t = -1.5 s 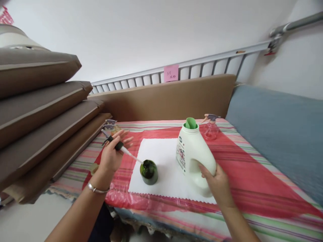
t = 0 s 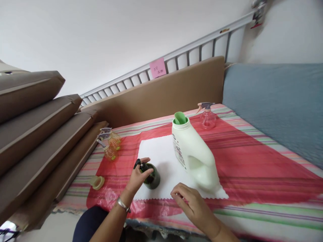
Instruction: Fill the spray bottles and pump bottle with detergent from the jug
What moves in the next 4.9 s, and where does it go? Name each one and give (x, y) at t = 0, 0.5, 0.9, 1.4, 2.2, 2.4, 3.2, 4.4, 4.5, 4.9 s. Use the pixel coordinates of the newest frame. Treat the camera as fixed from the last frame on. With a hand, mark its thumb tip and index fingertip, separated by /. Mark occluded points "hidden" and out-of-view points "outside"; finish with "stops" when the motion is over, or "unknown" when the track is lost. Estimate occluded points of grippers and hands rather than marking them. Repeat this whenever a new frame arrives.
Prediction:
left hand: (151, 168)/(148, 159) (146, 162)/(145, 160) (150, 170)/(148, 165) (146, 167)/(148, 164) (145, 169)/(147, 165) (145, 169)/(147, 164) (140, 171)/(140, 158) (141, 171)/(135, 154) stops
right hand: (174, 194)/(173, 200) (167, 188)/(167, 194) (166, 190)/(164, 195) (165, 193)/(162, 196) (160, 192)/(159, 179) (149, 194)/(153, 164) (146, 193)/(148, 162) stops

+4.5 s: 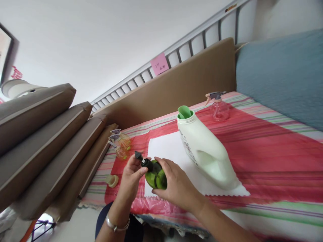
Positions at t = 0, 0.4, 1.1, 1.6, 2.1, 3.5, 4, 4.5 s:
dark green pump bottle: (156, 175) (154, 177) (153, 179) (153, 179) (150, 182) (148, 192) (138, 210) outside
black pump head with tube: (143, 161) (141, 161) (138, 165) (138, 164) (135, 165) (135, 175) (113, 191) outside
left hand: (148, 168)/(142, 152) (147, 170)/(141, 151) (148, 171)/(140, 151) (150, 169)/(142, 151) (148, 172)/(141, 154) (134, 184)/(140, 169) (140, 197)/(140, 179) (108, 228)/(112, 194)
right hand: (156, 189)/(155, 158) (156, 189)/(154, 158) (157, 191)/(154, 159) (157, 192)/(154, 160) (154, 196)/(153, 162) (146, 204)/(140, 173) (158, 199)/(152, 174) (139, 232)/(139, 184)

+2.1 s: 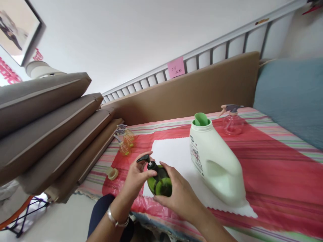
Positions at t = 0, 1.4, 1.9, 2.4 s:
dark green pump bottle: (160, 182) (158, 191) (148, 208) (88, 241)
black pump head with tube: (149, 162) (148, 172) (133, 183) (43, 221)
left hand: (157, 171)/(151, 153) (143, 181)/(148, 167) (150, 194)/(150, 177) (117, 217)/(122, 186)
right hand: (158, 196)/(161, 163) (152, 203)/(149, 171) (162, 201)/(159, 174) (141, 229)/(145, 182)

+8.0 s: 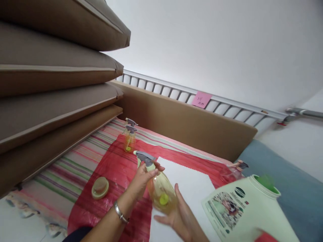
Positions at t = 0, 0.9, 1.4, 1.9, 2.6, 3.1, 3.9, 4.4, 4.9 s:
yellow spray bottle: (162, 192) (155, 189) (155, 189) (153, 188) (194, 208) (172, 193) (169, 202) (169, 199) (171, 199)
grey trigger spray head with tube: (145, 159) (134, 160) (129, 159) (127, 155) (120, 154) (156, 173) (159, 177) (157, 173) (158, 174)
left hand: (158, 170)/(159, 165) (151, 168)/(151, 171) (145, 164)/(145, 167) (140, 160)/(140, 164) (131, 152)/(134, 155) (169, 183)/(169, 173) (170, 186)/(171, 180) (168, 180)/(172, 177) (165, 176)/(173, 173)
right hand: (177, 182)/(160, 185) (166, 199)/(165, 179) (169, 185)/(156, 178) (153, 203)/(161, 175) (212, 213)/(192, 206) (176, 205)/(180, 186) (168, 213)/(175, 190) (174, 220)/(180, 193) outside

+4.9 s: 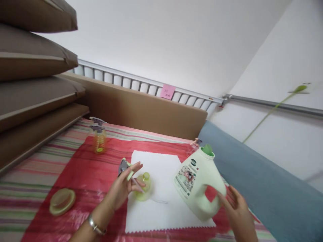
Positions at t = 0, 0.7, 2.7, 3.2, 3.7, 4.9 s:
grey trigger spray head with tube: (124, 168) (130, 170) (133, 172) stops
left hand: (131, 168)/(140, 163) (136, 171)/(144, 164) (139, 174)/(147, 169) stops
right hand: (219, 191)/(228, 184) (210, 178)/(208, 179) unknown

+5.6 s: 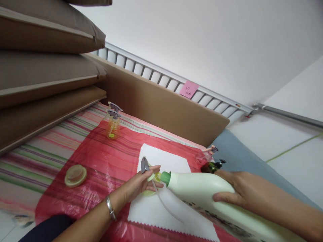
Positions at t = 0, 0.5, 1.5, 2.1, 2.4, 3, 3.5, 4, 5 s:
pale green detergent jug: (220, 200) (220, 200) (220, 200) (220, 202) (215, 207) (196, 173) (185, 165) stops
grey trigger spray head with tube: (145, 165) (145, 166) (145, 166) (145, 165) (144, 164) (136, 155) (125, 147) (159, 134) (159, 165)
left hand: (152, 170)/(160, 166) (152, 170)/(160, 167) (152, 170)/(160, 167) (152, 170)/(160, 167) (151, 167)/(159, 164) (141, 157)/(152, 154) (131, 150)/(140, 148) (171, 145)/(171, 140) (167, 172)/(165, 170)
right hand: (213, 193)/(218, 188) (213, 192)/(217, 188) (211, 191)/(217, 187) (213, 193)/(217, 188) (213, 200)/(212, 194) (211, 174)/(213, 184) (192, 173)/(191, 177) (214, 206)/(208, 199) (208, 211)/(199, 206)

